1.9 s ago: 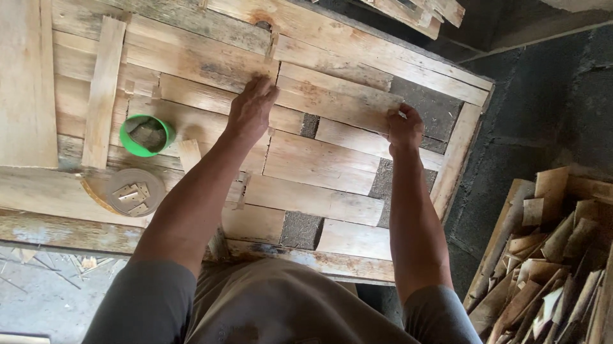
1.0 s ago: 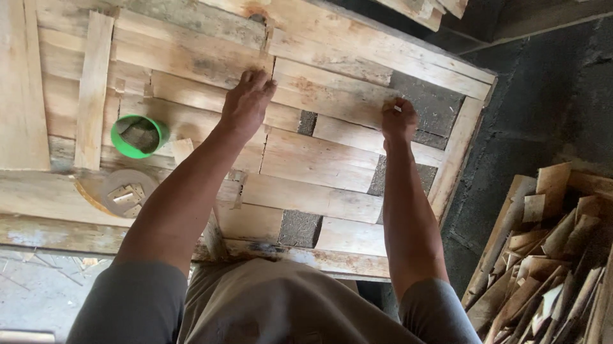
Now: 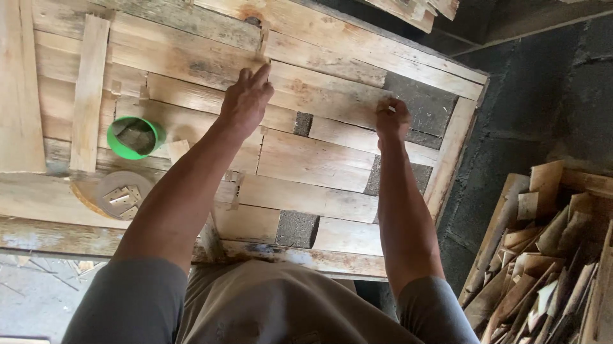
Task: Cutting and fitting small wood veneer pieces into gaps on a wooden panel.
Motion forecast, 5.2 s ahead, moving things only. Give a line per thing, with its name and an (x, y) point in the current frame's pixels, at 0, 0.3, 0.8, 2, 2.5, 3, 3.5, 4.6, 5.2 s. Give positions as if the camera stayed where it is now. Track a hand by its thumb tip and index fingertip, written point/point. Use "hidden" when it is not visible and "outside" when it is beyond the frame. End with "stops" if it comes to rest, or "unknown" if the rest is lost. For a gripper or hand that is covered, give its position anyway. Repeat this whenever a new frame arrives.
wide pale wood veneer strip: (329, 96) (330, 96) (326, 95) (326, 96) (327, 94) (323, 90) stops
left hand: (258, 95)/(267, 83) (263, 92)/(270, 87) (264, 90)/(269, 88) (260, 91)/(278, 76) (261, 94)/(279, 75) (259, 94)/(274, 70) (262, 90)/(274, 73) (260, 87)/(271, 65) (256, 89)/(273, 66)
right hand: (380, 105)/(383, 100) (381, 104)/(386, 105) (379, 108)/(386, 106) (361, 121)/(384, 103) (365, 122)/(381, 101) (363, 115)/(362, 95) (340, 112)/(367, 96) (355, 115)/(362, 99) (343, 109)/(358, 91)

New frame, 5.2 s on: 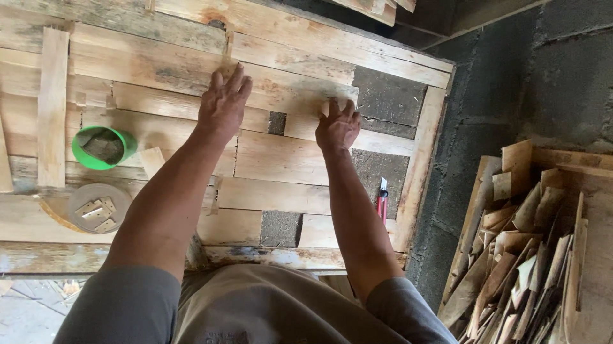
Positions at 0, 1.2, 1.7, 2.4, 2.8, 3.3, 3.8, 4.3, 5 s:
left hand: (233, 100)/(247, 76) (236, 103)/(245, 73) (233, 99)/(245, 71) (254, 103)/(245, 75) (252, 104)/(246, 76) (268, 106)/(251, 76) (268, 105)/(279, 79) (302, 130)/(287, 84) (304, 132)/(288, 85)
right hand: (321, 113)/(334, 95) (315, 113)/(321, 87) (313, 114)/(322, 87) (318, 112)/(321, 88) (314, 117)/(323, 91) (319, 121)/(324, 93) (316, 124)/(324, 96) (321, 119)/(334, 99) (384, 219)/(395, 213)

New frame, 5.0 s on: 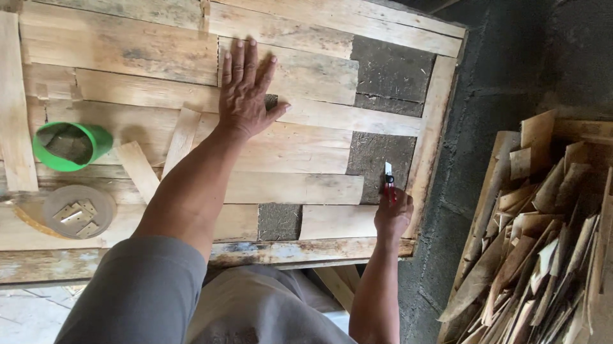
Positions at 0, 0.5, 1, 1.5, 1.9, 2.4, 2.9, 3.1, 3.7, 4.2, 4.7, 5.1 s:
red utility knife: (389, 186) (331, 131) (266, 97) (264, 105) (268, 105) (268, 103) (266, 99) (267, 102) (278, 103) (266, 99) (269, 98) (284, 98)
right hand: (382, 197)/(394, 191) (346, 131)/(343, 125) (318, 96)/(304, 92) (317, 107)/(303, 98) (314, 108)/(302, 98) (315, 102)/(301, 96) (319, 100)/(302, 93) (316, 105)/(303, 96) (324, 113)/(307, 100) (320, 110)/(308, 100) (333, 107)/(314, 99) (337, 107)/(323, 100)

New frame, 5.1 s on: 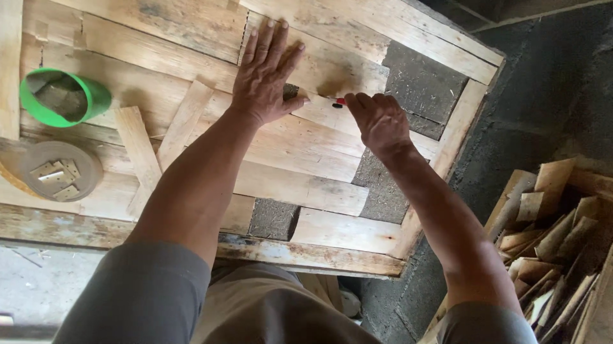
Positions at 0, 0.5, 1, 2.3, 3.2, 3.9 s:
red utility knife: (340, 101) (369, 113) (342, 105) (322, 85) (415, 168) (403, 192)
right hand: (364, 109)/(352, 98) (383, 110)/(370, 106) (363, 108)/(349, 101) (317, 96)/(326, 84) (402, 173)/(402, 183) (398, 198)/(413, 191)

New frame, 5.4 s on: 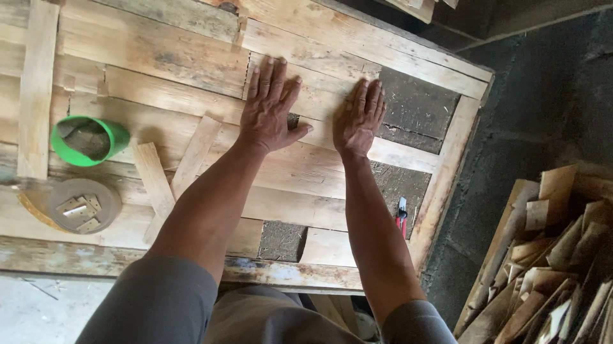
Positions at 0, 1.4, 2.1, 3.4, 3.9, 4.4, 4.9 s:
wide pale wood veneer strip: (311, 93) (310, 86) (313, 66) stops
small brown piece of paper tape: hidden hidden hidden hidden (39, 211) (29, 178) (13, 125)
left hand: (310, 128)/(298, 75) (261, 251)/(245, 205) (174, 334)/(144, 323) (39, 207)/(25, 211) (42, 212)/(37, 210) (15, 177)/(7, 169) outside
right hand: (346, 103)/(365, 79) (350, 98)/(368, 75) (350, 88)/(373, 66) (125, 224)/(119, 203) (45, 216)/(48, 205) (41, 178)/(46, 170) (44, 120)/(51, 111)

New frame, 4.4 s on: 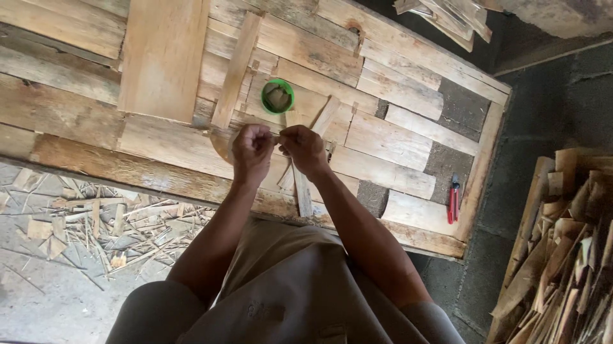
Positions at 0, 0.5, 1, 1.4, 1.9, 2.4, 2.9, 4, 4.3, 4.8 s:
small brown piece of paper tape: (276, 138) (278, 103) (279, 100) (287, 100) (285, 101) (280, 94) (283, 97) (279, 101) (284, 100) (285, 102)
left hand: (272, 135)/(268, 130) (271, 101)/(263, 88) (279, 98)/(257, 92) (277, 99)/(254, 92) (278, 100)/(265, 77) (279, 94)/(268, 71) (274, 94)/(261, 77) (271, 98)/(262, 85) (265, 90)/(256, 83) (282, 100)/(250, 93)
right hand: (283, 138)/(282, 134) (286, 103)/(291, 98) (289, 100)/(297, 95) (298, 99)/(307, 99) (296, 100)/(304, 95) (291, 121)/(284, 91) (293, 101)/(300, 88) (287, 100)/(290, 92) (290, 101)/(296, 93) (290, 102)/(301, 94)

